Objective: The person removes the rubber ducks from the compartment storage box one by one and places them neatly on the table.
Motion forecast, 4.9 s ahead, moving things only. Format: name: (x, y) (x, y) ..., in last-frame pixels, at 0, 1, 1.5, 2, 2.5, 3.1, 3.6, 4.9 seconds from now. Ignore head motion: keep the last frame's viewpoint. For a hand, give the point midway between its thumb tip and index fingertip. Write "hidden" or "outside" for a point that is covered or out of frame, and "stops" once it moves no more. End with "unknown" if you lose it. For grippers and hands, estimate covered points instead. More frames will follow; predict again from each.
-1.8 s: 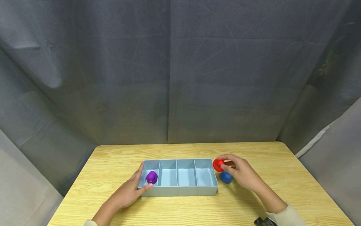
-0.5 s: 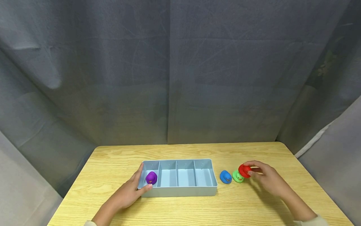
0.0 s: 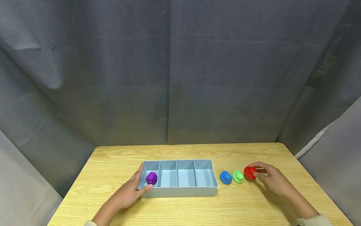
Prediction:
right hand: (253, 169) (255, 172) (254, 169) (251, 164) (239, 162) (224, 163) (211, 165) (175, 167)

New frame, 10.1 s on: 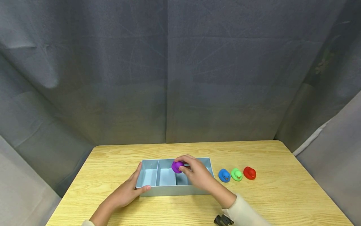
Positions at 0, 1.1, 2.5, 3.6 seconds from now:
purple rubber duck: (178, 166) (208, 167) (257, 169) (263, 173)
right hand: (182, 164) (213, 165) (261, 166) (267, 170)

